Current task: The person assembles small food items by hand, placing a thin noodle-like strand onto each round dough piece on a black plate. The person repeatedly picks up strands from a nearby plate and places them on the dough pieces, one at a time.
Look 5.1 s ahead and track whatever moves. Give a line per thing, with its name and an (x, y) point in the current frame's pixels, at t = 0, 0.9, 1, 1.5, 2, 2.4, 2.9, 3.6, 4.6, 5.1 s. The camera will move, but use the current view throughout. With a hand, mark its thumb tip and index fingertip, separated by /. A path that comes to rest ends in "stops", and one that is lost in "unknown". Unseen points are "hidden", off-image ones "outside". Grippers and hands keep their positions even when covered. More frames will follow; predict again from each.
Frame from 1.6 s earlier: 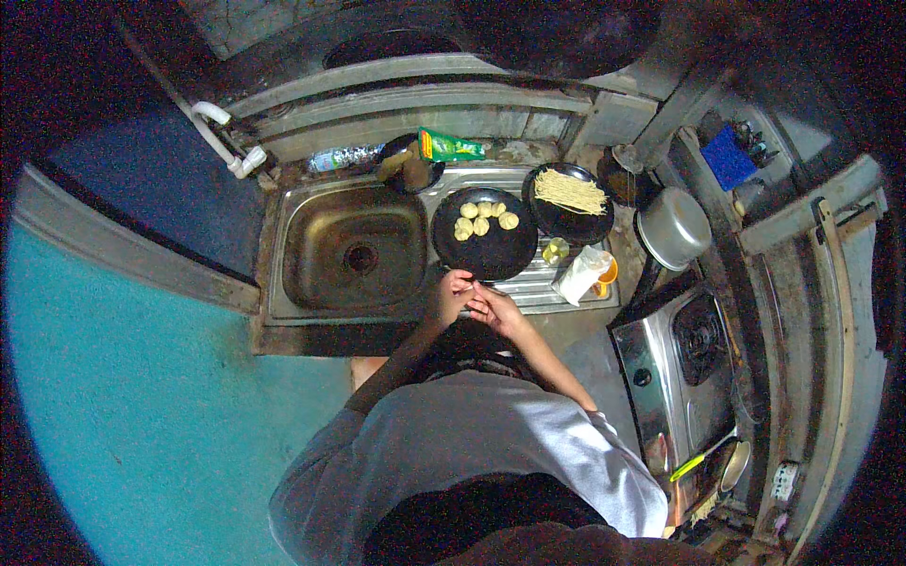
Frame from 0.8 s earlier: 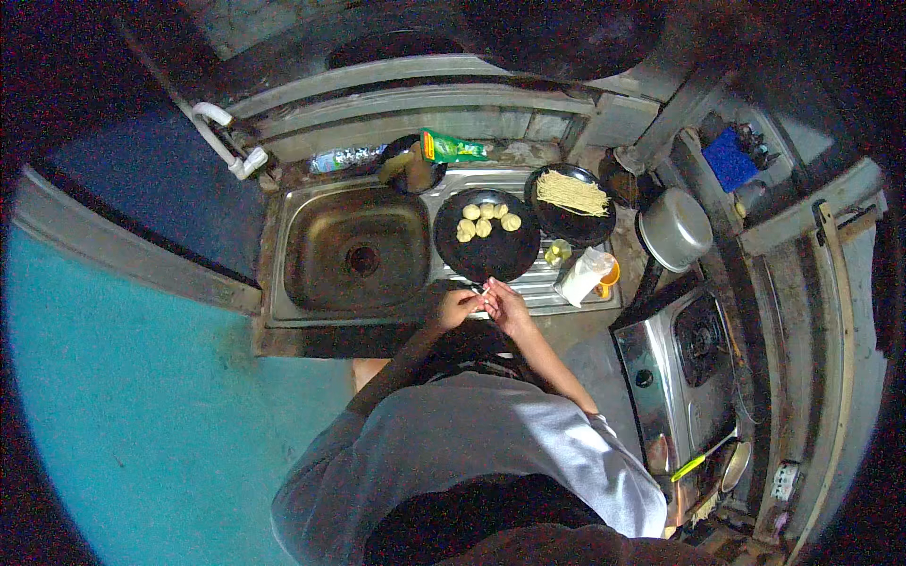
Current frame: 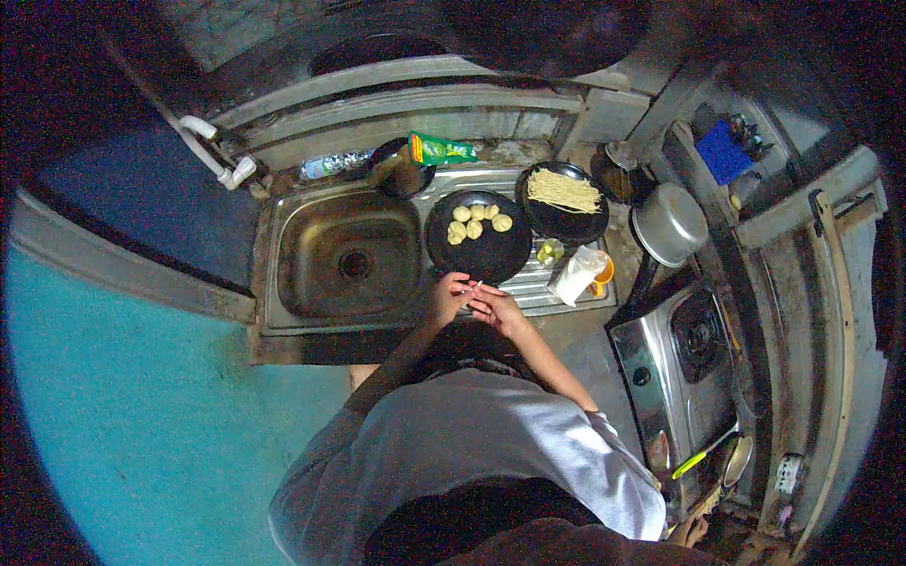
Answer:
right hand: (477, 289)/(474, 289) (495, 273)/(487, 273) (492, 273)/(480, 278) (477, 281)/(474, 282) (478, 280)/(477, 278) (487, 276)/(486, 274) (482, 279)/(481, 277) stops

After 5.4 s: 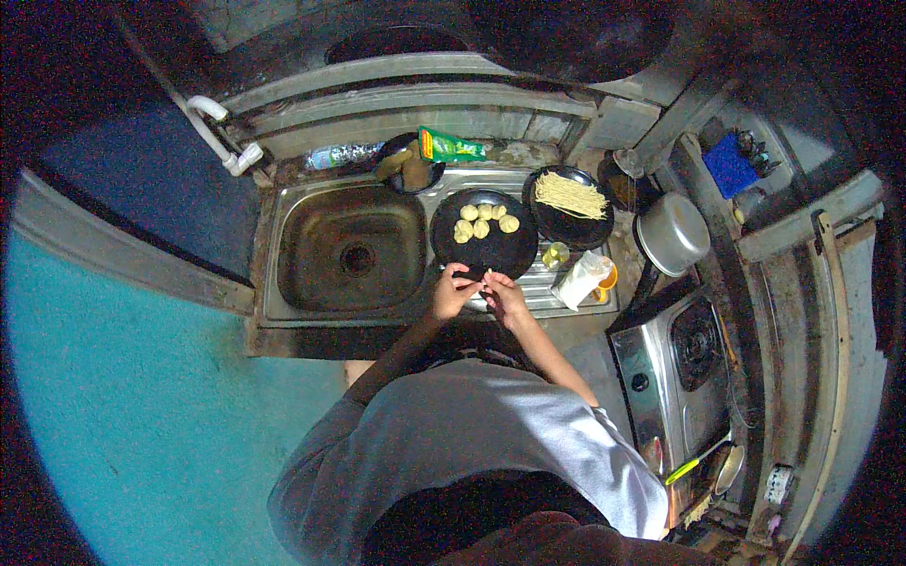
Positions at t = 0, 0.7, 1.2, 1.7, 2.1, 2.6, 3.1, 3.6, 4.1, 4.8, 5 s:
left hand: (478, 285)/(467, 268) (482, 287)/(479, 272) (478, 291)/(471, 282) (478, 285)/(475, 281) (476, 287)/(471, 276) (476, 283)/(476, 279) (475, 284)/(476, 287) (474, 296)/(480, 278) (478, 298)/(478, 295) (474, 291)/(475, 277) (474, 288)/(475, 273)

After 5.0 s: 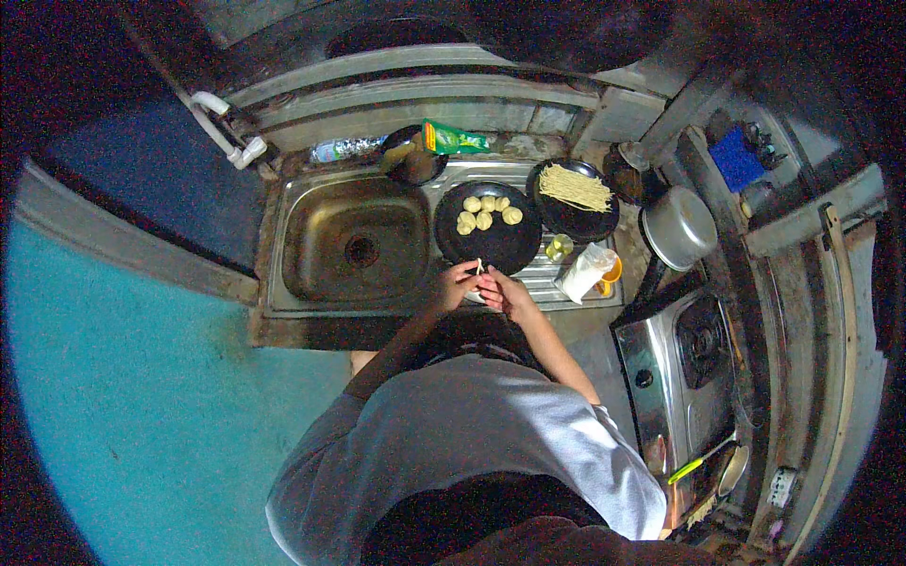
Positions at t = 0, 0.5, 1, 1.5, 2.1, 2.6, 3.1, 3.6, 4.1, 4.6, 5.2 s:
thin pale dough strand: (478, 270) (481, 279) (484, 273) (487, 272) (487, 270) (488, 260) (500, 261) (487, 274) (478, 276) (463, 254) (489, 252)
left hand: (477, 280)/(478, 265) (479, 287)/(477, 269) (485, 279)/(477, 264) (479, 280)/(476, 276) (472, 279)/(466, 276) (487, 266)/(480, 250) (479, 272)/(483, 277) (475, 269)/(494, 277) (465, 254)/(483, 250) (447, 243)/(456, 231) (487, 267)/(474, 242)
right hand: (488, 271)/(483, 277) (493, 272)/(489, 273) (498, 261)/(489, 264) (497, 265)/(494, 263) (513, 261)/(511, 259) (501, 253)/(495, 255) (506, 254)/(506, 251) (522, 251)/(515, 250) (510, 257)/(504, 265) (486, 274)/(479, 277) (497, 268)/(496, 260)

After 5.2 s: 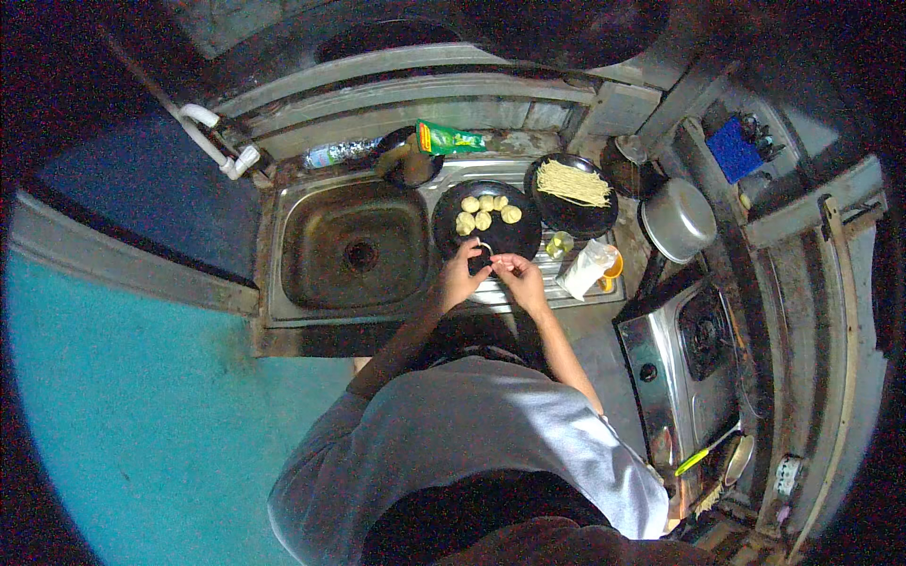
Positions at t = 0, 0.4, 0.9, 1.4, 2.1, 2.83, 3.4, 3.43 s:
thin pale dough strand: (488, 252) (492, 268) (498, 262) (493, 265) (498, 263) (533, 206) (577, 159) (577, 163)
left hand: (488, 267)/(473, 242) (491, 268)/(482, 256) (492, 271)/(489, 264) (492, 263)/(493, 254) (493, 268)/(494, 266) (461, 274)/(446, 258) (451, 284)/(439, 273) (449, 285)/(436, 274)
right hand: (497, 268)/(497, 260) (500, 260)/(499, 254) (509, 255)/(515, 242) (497, 261)/(499, 257) (503, 257)/(505, 244) (561, 181)/(559, 170) (592, 146)/(594, 141) (590, 152)/(592, 147)

